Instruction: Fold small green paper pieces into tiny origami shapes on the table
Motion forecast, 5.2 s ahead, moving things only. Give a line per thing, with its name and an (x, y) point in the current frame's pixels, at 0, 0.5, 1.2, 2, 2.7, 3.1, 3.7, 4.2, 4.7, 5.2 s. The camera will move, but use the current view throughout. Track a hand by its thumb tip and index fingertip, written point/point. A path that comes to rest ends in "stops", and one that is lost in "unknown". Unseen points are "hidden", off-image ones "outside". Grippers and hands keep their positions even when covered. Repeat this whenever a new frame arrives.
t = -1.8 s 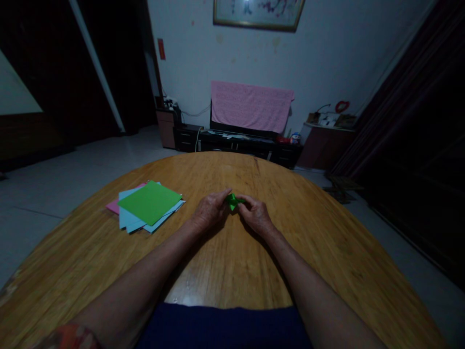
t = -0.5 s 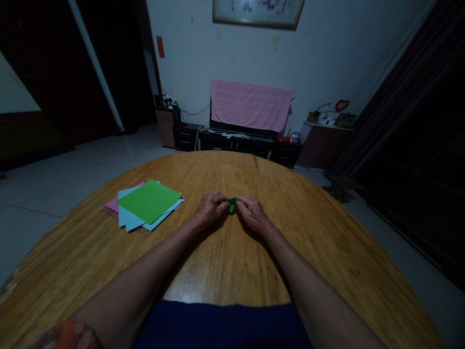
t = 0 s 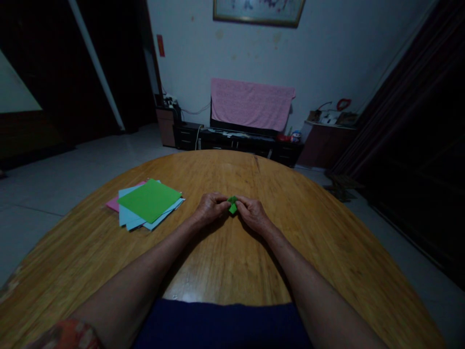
small folded green origami paper: (232, 205) (232, 204) (230, 199) (235, 194) (233, 207) (232, 214) stops
right hand: (237, 201)/(228, 203) (235, 203)/(227, 204) (229, 204)/(228, 194) (232, 201)/(234, 192) (232, 198)/(230, 202) (233, 206)/(232, 210) (236, 218)/(230, 216) (237, 214)/(232, 218) (234, 210)/(234, 214) (233, 213)/(234, 215)

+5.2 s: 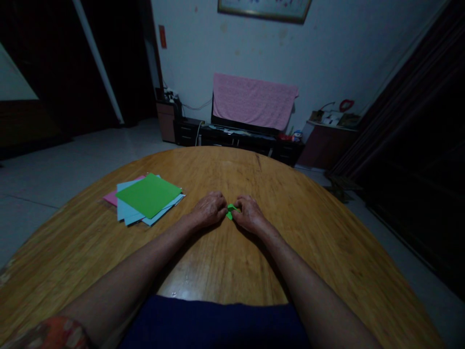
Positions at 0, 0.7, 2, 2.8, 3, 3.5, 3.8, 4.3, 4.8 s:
small folded green origami paper: (230, 210) (231, 200) (231, 203) (232, 204) (232, 205) (233, 208) (232, 198) stops
left hand: (226, 209)/(224, 211) (227, 203)/(225, 206) (231, 202)/(233, 198) (232, 201)/(234, 198) (232, 202)/(234, 198) (234, 204)/(237, 201) (232, 204)/(233, 198) (231, 199)/(230, 202) (228, 197)/(226, 201)
right hand: (233, 211)/(234, 213) (231, 204)/(232, 199) (233, 200)/(230, 197) (236, 200)/(231, 197) (236, 199)/(232, 198) (234, 201)/(233, 202) (237, 196)/(236, 196) (235, 195)/(234, 196) (235, 200)/(235, 188)

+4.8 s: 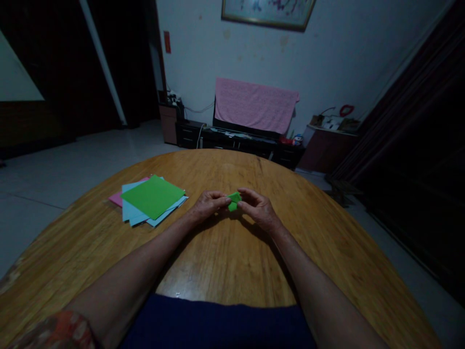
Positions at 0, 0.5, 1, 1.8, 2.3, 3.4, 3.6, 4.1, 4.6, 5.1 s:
small folded green origami paper: (234, 201) (234, 204) (234, 198) (234, 198) (235, 202) (233, 209) (233, 210) (231, 208) (232, 200) (235, 200)
right hand: (238, 203)/(238, 191) (237, 207)/(235, 195) (239, 202)/(237, 201) (239, 199)/(232, 200) (241, 198)/(236, 199) (236, 203)/(235, 201) (234, 203)/(234, 199) (237, 202)/(234, 209) (233, 202)/(232, 203) (231, 203)/(229, 204)

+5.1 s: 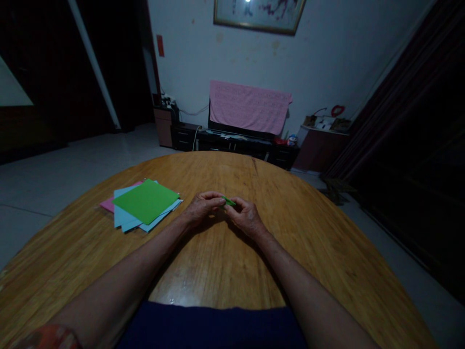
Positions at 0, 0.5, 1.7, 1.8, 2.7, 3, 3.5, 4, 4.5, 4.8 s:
left hand: (226, 201)/(224, 200) (227, 202)/(224, 202) (226, 205)/(223, 207) (226, 204)/(221, 205) (228, 205)/(225, 199) (227, 202)/(223, 204) (227, 205)/(226, 201) (228, 205)/(229, 206) (227, 211)/(229, 213) (229, 209)/(227, 214)
right hand: (225, 205)/(224, 206) (225, 206)/(225, 208) (229, 202)/(228, 206) (228, 203)/(226, 206) (230, 204)/(229, 205) (230, 204)/(229, 200) (234, 208)/(229, 207) (239, 204)/(235, 204) (237, 212)/(233, 213) (236, 207)/(235, 215)

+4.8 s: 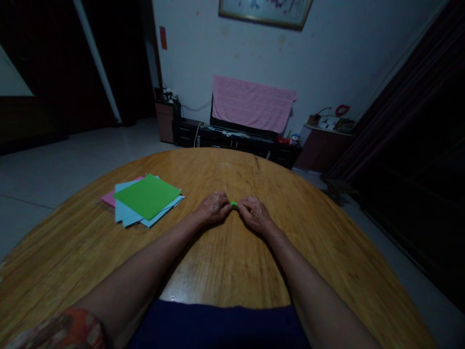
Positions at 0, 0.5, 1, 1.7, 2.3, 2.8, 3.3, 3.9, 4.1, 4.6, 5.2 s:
left hand: (231, 206)/(229, 212) (232, 202)/(228, 209) (231, 204)/(231, 205) (233, 201)/(229, 203) (233, 201)/(229, 204) (234, 202)/(228, 205) (230, 197)/(227, 207) (231, 200)/(226, 204) stops
right hand: (239, 205)/(237, 213) (236, 206)/(236, 207) (236, 207)/(236, 203) (233, 203)/(234, 197) (234, 202)/(234, 199) (233, 202)/(233, 201) (236, 197)/(235, 198) (236, 196)/(235, 197) (233, 196)/(232, 198) (231, 199)/(233, 202) (228, 204)/(230, 210)

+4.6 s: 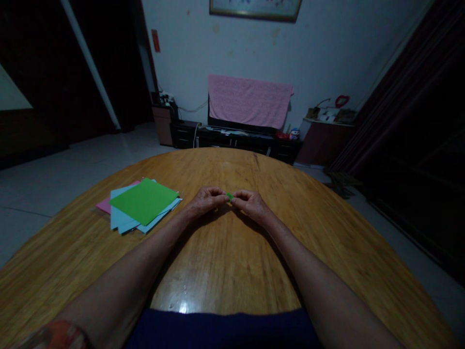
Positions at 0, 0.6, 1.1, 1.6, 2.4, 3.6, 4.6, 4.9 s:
left hand: (230, 198)/(225, 201) (230, 199)/(227, 203) (228, 198)/(225, 201) (229, 198)/(225, 202) (225, 197)/(223, 201) (230, 191)/(226, 197) (230, 191)/(225, 197) (231, 191)/(229, 192)
right hand: (229, 199)/(232, 202) (227, 204)/(230, 210) (232, 203)/(236, 210) (231, 201)/(232, 207) (228, 201)/(230, 206) (225, 202)/(228, 207) (233, 195)/(231, 189) (233, 192)/(228, 190)

